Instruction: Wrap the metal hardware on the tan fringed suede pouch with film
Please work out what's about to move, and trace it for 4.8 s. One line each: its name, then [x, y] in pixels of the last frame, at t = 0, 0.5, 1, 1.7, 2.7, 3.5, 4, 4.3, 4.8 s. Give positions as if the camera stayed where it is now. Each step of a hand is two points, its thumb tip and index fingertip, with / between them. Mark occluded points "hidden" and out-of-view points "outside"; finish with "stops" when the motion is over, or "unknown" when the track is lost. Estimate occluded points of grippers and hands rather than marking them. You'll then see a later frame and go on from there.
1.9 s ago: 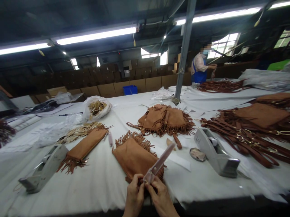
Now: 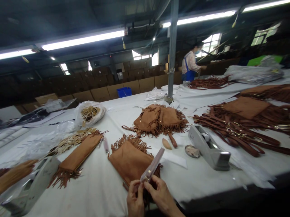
tan fringed suede pouch: [132, 162] [132, 164] [132, 162] [132, 162] [132, 160] [132, 168] [132, 170] stops
long translucent film sleeve: [153, 165] [155, 169] [155, 168] [155, 168] [158, 164] outside outside outside outside
right hand: [144, 181]/[144, 182] [147, 188]/[147, 192] [148, 182]/[147, 187] [156, 160]/[152, 162] [152, 167]/[150, 166] [137, 210]/outside [129, 202]/outside [124, 213]/outside outside

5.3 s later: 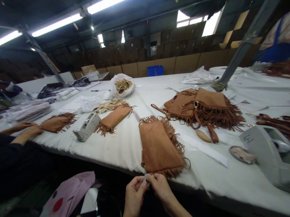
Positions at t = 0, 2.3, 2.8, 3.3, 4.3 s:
long translucent film sleeve: [144, 184] hidden hidden [150, 185] [148, 188]
right hand: [147, 175]/[148, 183] outside outside [286, 211]/[286, 214] [149, 180]/[152, 189]

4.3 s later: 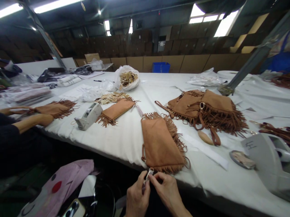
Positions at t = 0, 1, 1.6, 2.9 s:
tan fringed suede pouch: [161, 143] [162, 145] [163, 145] [167, 153]
long translucent film sleeve: [147, 181] [146, 188] [152, 184] [161, 194]
left hand: [147, 181]/[147, 173] [148, 171]/[147, 178] [152, 179]/[153, 189] [156, 174]/[159, 171]
right hand: [149, 173]/[151, 182] [158, 179]/[159, 181] [154, 176]/[153, 171] [177, 186]/[175, 174]

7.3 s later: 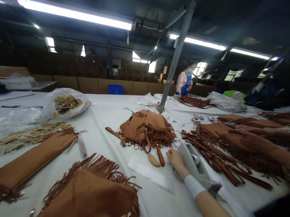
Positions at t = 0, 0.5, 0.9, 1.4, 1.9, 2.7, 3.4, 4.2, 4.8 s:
tan fringed suede pouch: hidden hidden hidden [84, 204] [85, 207] [82, 206] [82, 205] [81, 204] [87, 216]
small translucent film piece: hidden hidden [165, 157] [125, 201] [128, 210] [131, 202] [129, 189] [123, 193] outside
right hand: [167, 153]/[168, 155] [169, 151]/[167, 152] [164, 154]/[164, 148] [130, 194]/[130, 186] outside [129, 203]/[131, 205] [128, 192]/[128, 189] [118, 215]/[119, 202] outside

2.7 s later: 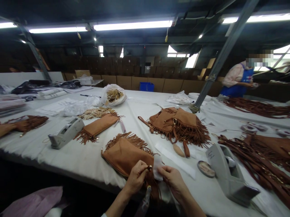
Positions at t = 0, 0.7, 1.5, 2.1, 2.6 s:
tan fringed suede pouch: [127, 156] [127, 156] [126, 155] [131, 161] [132, 161]
small translucent film piece: [158, 168] [157, 159] [153, 160] [144, 213] outside
left hand: [148, 168]/[151, 172] [149, 169]/[151, 175] [148, 173]/[143, 155] [132, 193]/outside [137, 204]/outside
right hand: [156, 167]/[157, 171] [156, 159]/[156, 160] [149, 168]/[149, 164] [145, 202]/[140, 201] [146, 208]/[137, 195]

